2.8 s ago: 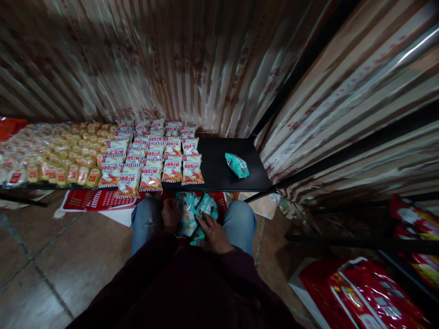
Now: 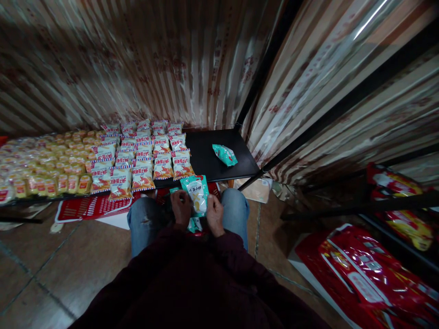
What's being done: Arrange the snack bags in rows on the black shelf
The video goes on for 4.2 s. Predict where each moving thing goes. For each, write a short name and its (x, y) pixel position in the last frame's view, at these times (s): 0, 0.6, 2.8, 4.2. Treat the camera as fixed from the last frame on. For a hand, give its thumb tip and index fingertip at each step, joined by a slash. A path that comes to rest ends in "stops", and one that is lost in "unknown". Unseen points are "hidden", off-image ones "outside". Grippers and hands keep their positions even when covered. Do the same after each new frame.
teal snack bag: (196, 194) (196, 195) (195, 204) (194, 203)
left hand: (185, 194)/(184, 193) (188, 198)/(192, 195) stops
right hand: (210, 196)/(204, 200) (203, 200)/(200, 198) (207, 199)/(205, 196) (193, 206)/(194, 196)

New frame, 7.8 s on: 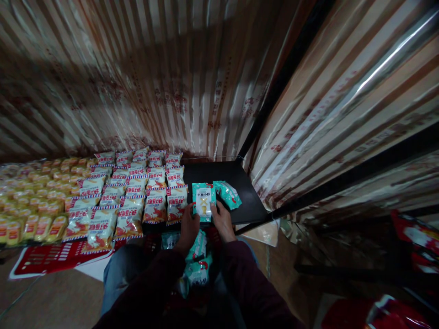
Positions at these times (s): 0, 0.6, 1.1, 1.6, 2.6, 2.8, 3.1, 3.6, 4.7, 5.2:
teal snack bag: (204, 201) (206, 191) (204, 186) (203, 183) (201, 170) (199, 168) (196, 165) (193, 164) stops
left hand: (196, 215)/(195, 204) (200, 207)/(196, 195) (201, 202)/(196, 191) (201, 197)/(195, 186) unknown
right hand: (212, 203)/(210, 200) (214, 195)/(213, 192) (212, 190)/(210, 186) (211, 184)/(219, 180) (210, 175)/(209, 174) (208, 173)/(207, 171) (205, 170)/(205, 168) (201, 167)/(203, 165) (196, 173)/(197, 166) (196, 175)/(197, 168)

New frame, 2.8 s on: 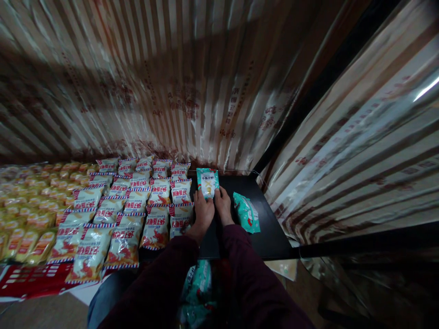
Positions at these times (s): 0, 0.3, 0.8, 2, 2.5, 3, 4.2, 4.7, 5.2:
teal snack bag: (208, 184) (205, 181) (201, 179) stops
teal snack bag: (198, 312) (198, 312) (198, 312) (198, 312) (198, 312) (198, 312) (198, 312) (187, 306) (187, 307)
right hand: (218, 189)/(216, 186) (214, 185)/(214, 182) (210, 182)/(212, 179) (204, 187)/(205, 179) (203, 191)/(205, 182) (204, 209)/(201, 202) (200, 301)/(202, 286) (186, 302)/(187, 294) unknown

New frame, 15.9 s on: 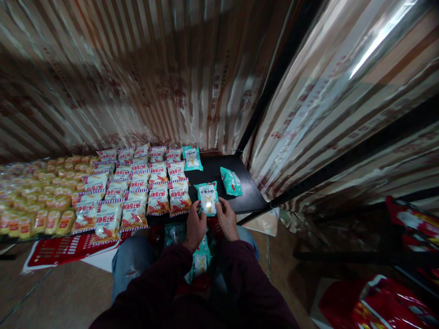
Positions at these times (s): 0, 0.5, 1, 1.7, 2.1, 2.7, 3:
teal snack bag: (207, 198) (206, 192) (205, 186) (203, 178) (201, 172) (198, 169) (197, 170)
left hand: (202, 213)/(199, 202) (201, 208)/(199, 197) (200, 202)/(198, 191) (202, 194)/(199, 181) (201, 189)/(196, 174) (202, 182)/(196, 172) (203, 180)/(198, 173)
right hand: (218, 202)/(217, 198) (216, 197)/(215, 193) (213, 193)/(214, 188) (210, 187)/(211, 181) (207, 182)/(208, 176) (205, 179)/(206, 173) (204, 178)/(205, 173)

